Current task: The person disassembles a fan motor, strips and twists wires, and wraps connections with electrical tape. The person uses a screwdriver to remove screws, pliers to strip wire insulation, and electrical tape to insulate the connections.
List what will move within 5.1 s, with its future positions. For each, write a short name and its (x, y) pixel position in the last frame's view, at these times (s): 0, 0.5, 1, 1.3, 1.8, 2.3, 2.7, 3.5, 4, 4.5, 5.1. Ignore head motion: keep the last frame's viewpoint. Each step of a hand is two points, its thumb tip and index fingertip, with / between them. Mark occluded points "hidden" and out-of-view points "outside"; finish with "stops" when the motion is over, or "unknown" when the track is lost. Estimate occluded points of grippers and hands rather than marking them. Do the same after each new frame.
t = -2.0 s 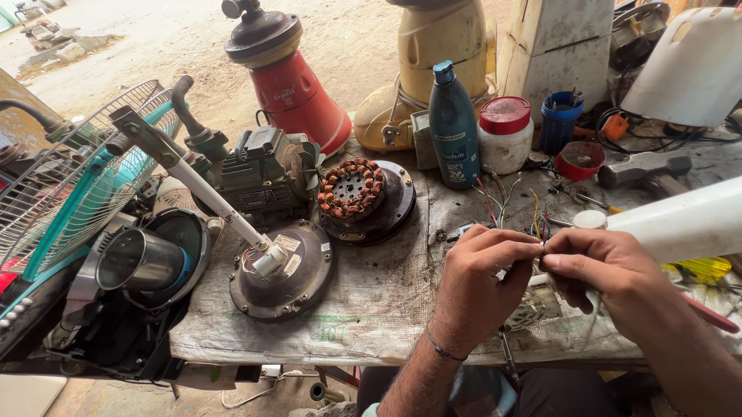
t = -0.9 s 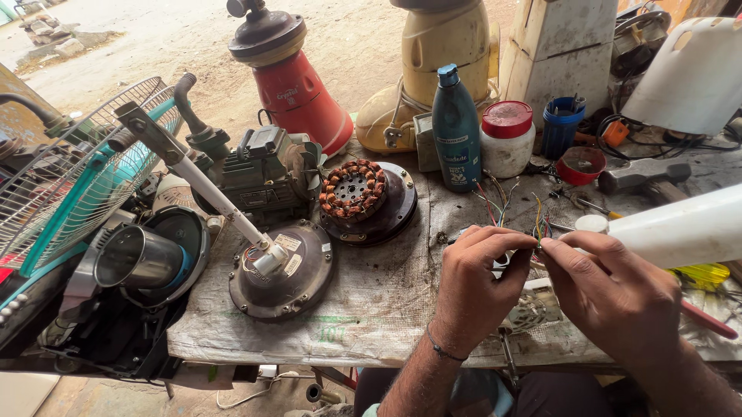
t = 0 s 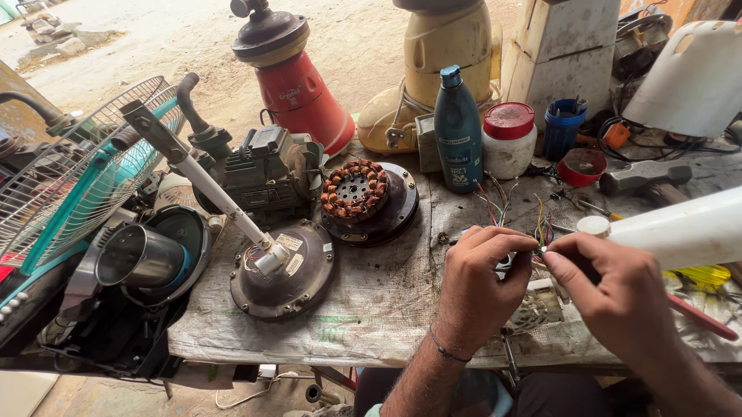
right hand: (552, 258)/(552, 256) (545, 256)/(555, 243) (550, 246)/(539, 252) (556, 254)/(557, 244) (566, 253)/(556, 232) (555, 258)/(546, 237) (546, 236)/(538, 248) (551, 251)/(547, 244) (550, 250)/(552, 231) (548, 245)/(537, 255) (553, 261)/(542, 238)

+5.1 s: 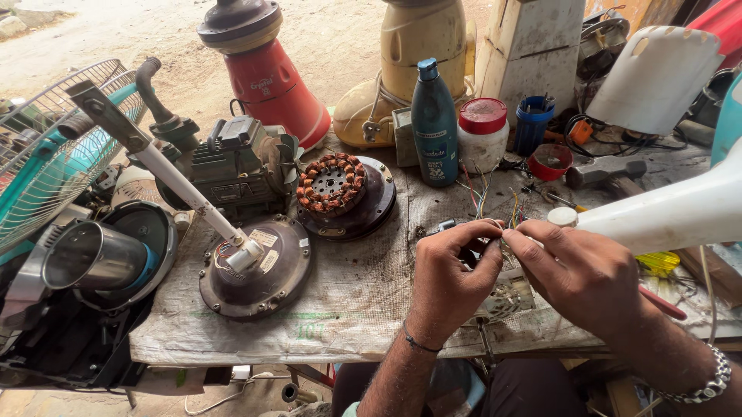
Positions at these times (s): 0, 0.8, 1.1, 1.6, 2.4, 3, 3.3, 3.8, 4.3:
left hand: (499, 243)/(501, 231) (502, 249)/(505, 236) (498, 243)/(499, 232) (496, 241)/(497, 233) (500, 249)/(503, 238) (505, 256)/(505, 249) (503, 254)/(503, 248) (501, 252)/(498, 246) (497, 251)/(496, 245)
right hand: (522, 254)/(511, 231) (513, 232)/(515, 227) (525, 227)/(524, 217) (516, 243)/(535, 227) (520, 234)/(523, 208) (517, 232)/(520, 208) (520, 244)/(522, 220) (515, 246)/(520, 233) (511, 247)/(517, 234)

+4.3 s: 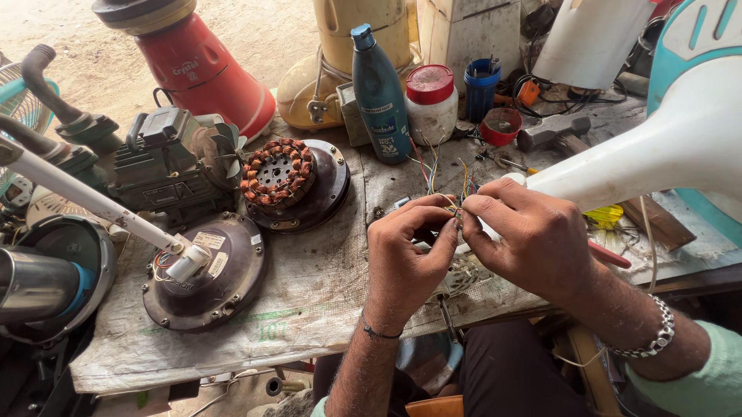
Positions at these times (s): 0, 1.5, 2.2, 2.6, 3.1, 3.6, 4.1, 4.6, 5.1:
bunch of thin coloured fan wires: (458, 208) (451, 204) (451, 211) (454, 213) (456, 217) (467, 212) (476, 213) (467, 228) (474, 225)
left hand: (453, 223)/(452, 217) (452, 224)/(453, 215) (456, 222)/(448, 214) (461, 225)/(454, 198) (451, 222)/(453, 209) (457, 217)/(459, 206) (462, 217)/(464, 209) (455, 244)/(460, 228) (463, 237)/(465, 223)
right hand: (466, 218)/(471, 203) (456, 212)/(459, 205) (461, 207)/(464, 204) (466, 209)/(465, 203) (463, 212)/(458, 199) (472, 171)/(458, 152) (530, 85)/(555, 76) (549, 108)/(577, 106) (553, 109)/(583, 107)

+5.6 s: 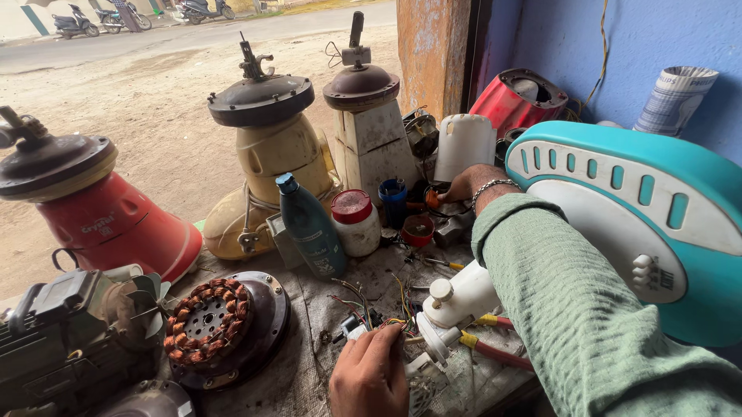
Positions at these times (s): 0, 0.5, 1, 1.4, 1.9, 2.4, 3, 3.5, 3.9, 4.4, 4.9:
bunch of thin coloured fan wires: (408, 326) (404, 324) (403, 316) (402, 314) (399, 320) (384, 302) (384, 315) stops
roll of black electrical tape: hidden hidden hidden hidden (417, 246) (407, 347) (378, 380) (383, 387) (387, 392) (402, 395) (390, 391)
left hand: (399, 341)/(397, 327) (395, 340)/(393, 325) (391, 324)/(390, 314) (393, 327)/(392, 317) (390, 324)/(388, 317) (373, 289)/(376, 291) (369, 296)/(371, 300) (370, 299)/(372, 301) stops
right hand: (441, 215)/(465, 207) (435, 213)/(459, 204) (438, 223)/(461, 215) (435, 218)/(453, 211) (439, 273)/(416, 244) (422, 382)/(411, 358) (395, 382)/(380, 392) outside/(387, 405) (405, 412)/(391, 395) (421, 409)/(416, 416) outside/(394, 404)

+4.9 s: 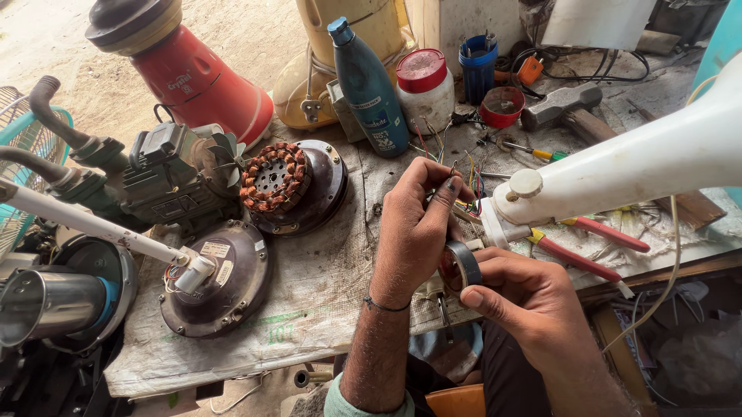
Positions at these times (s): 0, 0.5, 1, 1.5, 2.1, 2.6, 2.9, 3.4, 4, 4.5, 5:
bunch of thin coloured fan wires: (467, 199) (465, 200) (466, 200) (467, 200) (467, 199) (468, 197) (467, 196) (465, 197) (467, 196) (469, 196) (478, 183)
roll of black electrical tape: (459, 268) (455, 267) (455, 267) (457, 267) (459, 265) (457, 264) (457, 262) (456, 263) (458, 261) (460, 259) (531, 208)
left hand: (456, 181)/(458, 184) (446, 173)/(448, 181) (446, 173)/(446, 181) (446, 174)/(446, 181) (446, 173)/(447, 179) (445, 170)/(446, 179) (445, 169)/(447, 176) (442, 169)/(444, 177) (443, 168)/(445, 176) (444, 167)/(446, 174) (466, 176)/(471, 160)
right hand: (468, 295)/(461, 280) (466, 295)/(500, 273) (476, 293)/(512, 266) (476, 293)/(523, 266) (495, 283)/(534, 262) (475, 280)/(511, 266) (491, 283)/(533, 262) (473, 278)/(513, 262) (485, 273)/(486, 258) (488, 294)/(492, 270) (523, 243)/(520, 220)

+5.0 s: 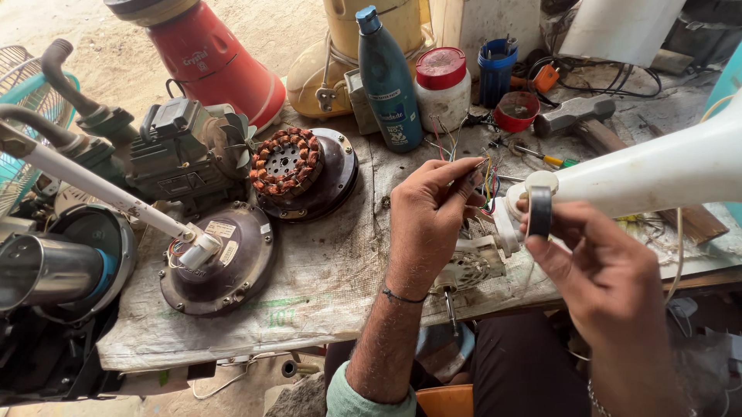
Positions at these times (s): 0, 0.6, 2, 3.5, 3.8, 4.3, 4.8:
bunch of thin coloured fan wires: (487, 185) (490, 203) stops
roll of black electrical tape: (538, 213) (501, 178) (496, 179) (514, 200) (508, 166) (496, 194) (498, 184)
left hand: (475, 177)/(482, 162) (479, 186)/(484, 174) (480, 193)/(463, 165) (487, 186)/(491, 179) (487, 192)/(491, 183) (476, 185)/(482, 173) (482, 189)/(488, 178)
right hand: (527, 247)/(526, 224) (501, 198)/(503, 172) (575, 174)/(512, 182) (512, 232)/(510, 193) (507, 219)/(506, 162) (511, 212)/(504, 201) (510, 214)/(510, 170)

